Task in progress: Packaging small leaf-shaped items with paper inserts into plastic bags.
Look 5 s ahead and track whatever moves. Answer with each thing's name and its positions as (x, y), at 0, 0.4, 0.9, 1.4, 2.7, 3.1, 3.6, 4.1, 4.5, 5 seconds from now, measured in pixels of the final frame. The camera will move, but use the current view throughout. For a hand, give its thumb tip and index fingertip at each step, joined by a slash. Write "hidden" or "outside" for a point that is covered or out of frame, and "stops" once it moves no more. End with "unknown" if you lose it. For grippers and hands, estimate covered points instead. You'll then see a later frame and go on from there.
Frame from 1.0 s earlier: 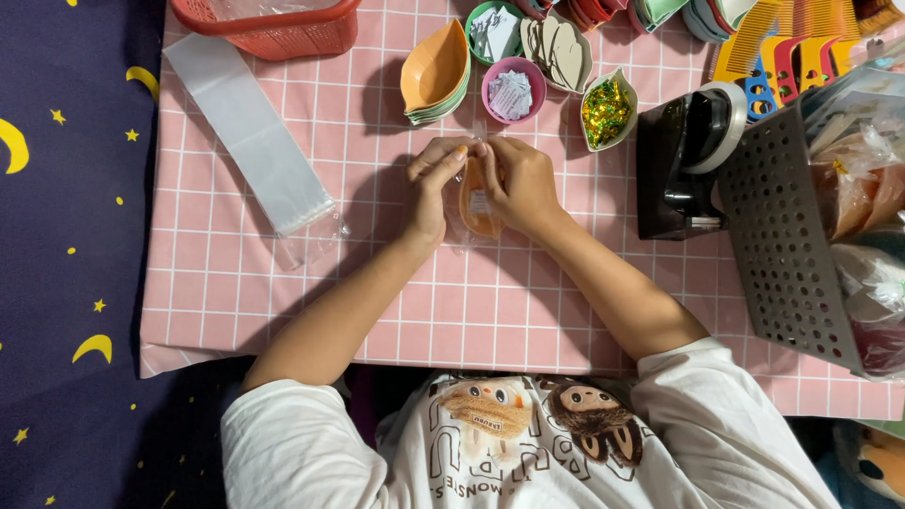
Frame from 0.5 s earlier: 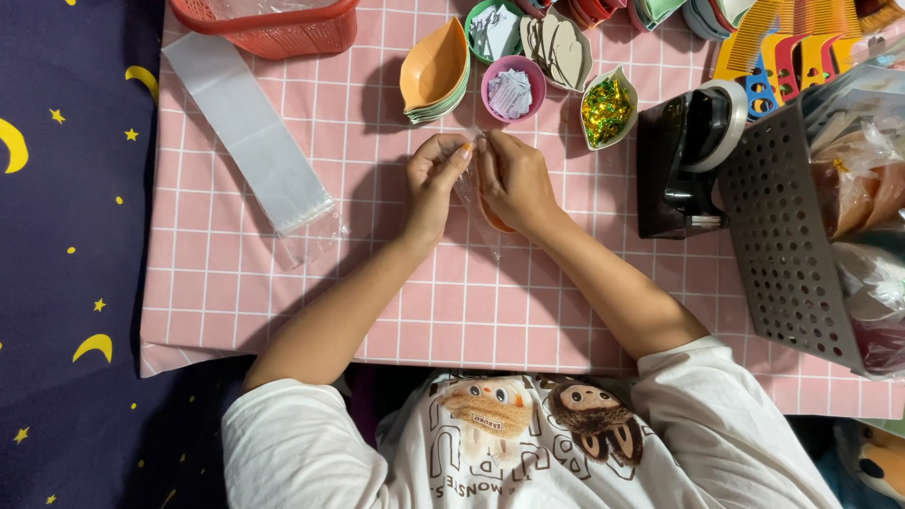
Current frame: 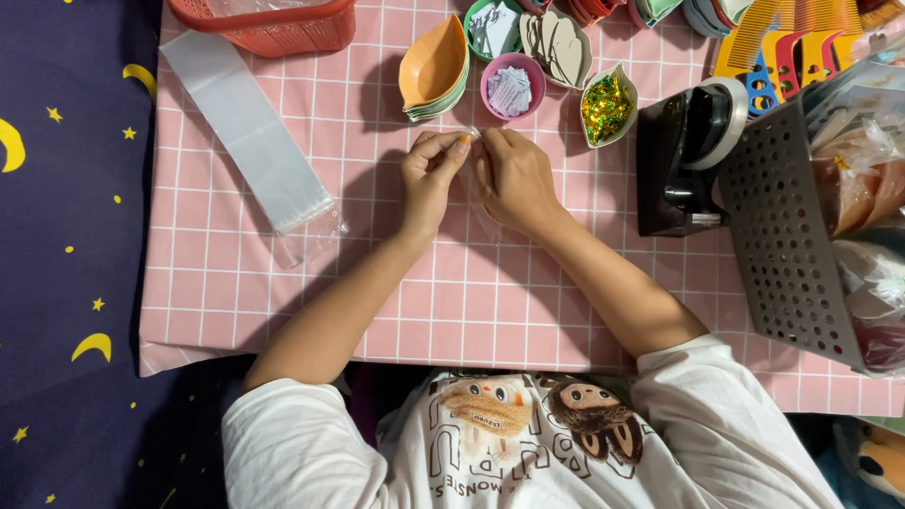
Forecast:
clear bag with orange leaf dish and paper insert: (482, 198) (493, 213) (484, 195) (493, 199) (483, 228) (481, 225) (481, 217) (483, 209) (485, 203) (483, 198)
gold twist tie: hidden hidden hidden hidden (515, 179) (510, 179) (508, 178) (505, 167) (496, 157) (488, 151)
left hand: (467, 138)/(471, 134) (460, 136)/(458, 132) (480, 147)/(480, 125) (487, 166)/(499, 166) (494, 177)/(505, 186) (492, 174)/(496, 182) (489, 166)/(490, 175) (488, 163)/(485, 180) (479, 156)/(484, 156) (473, 148)/(477, 147)
right hand: (481, 155)/(485, 156) (466, 169)/(479, 162) (487, 140)/(476, 149) (508, 126)/(485, 131) (521, 176)/(525, 178) (520, 188)/(518, 189) (526, 182)/(501, 155) (523, 173)/(505, 137) (519, 149)/(513, 136) (502, 131)/(501, 140)

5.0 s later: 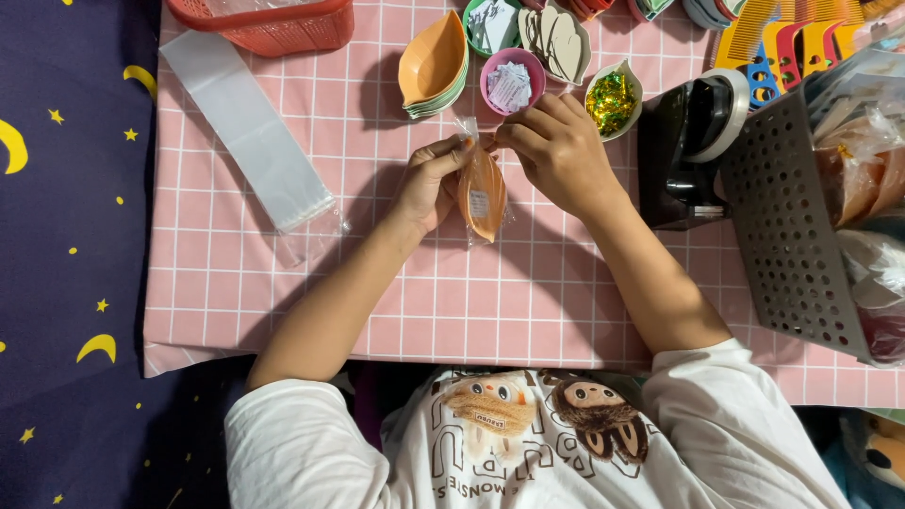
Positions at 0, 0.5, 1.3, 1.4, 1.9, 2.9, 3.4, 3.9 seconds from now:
clear bag with orange leaf dish and paper insert: (482, 194) (480, 190) (478, 189) (476, 188) (478, 188) (496, 199) (497, 225) (484, 196)
gold twist tie: (486, 146) (484, 141) (475, 146) (473, 145) (477, 152) (483, 160) (491, 179) (481, 152)
left hand: (472, 144)/(475, 143) (471, 147)/(470, 139) (471, 143)/(459, 149) (468, 142)/(456, 147) (482, 150)/(470, 148) (484, 158)/(459, 121) (495, 181)/(492, 140) (482, 145)/(468, 126)
right hand: (500, 125)/(500, 135) (498, 129)/(495, 131) (488, 149)/(477, 149) (488, 150)/(476, 149) (477, 152)/(483, 138) (483, 164)/(480, 150) (490, 186)/(479, 168) (485, 156)/(483, 157)

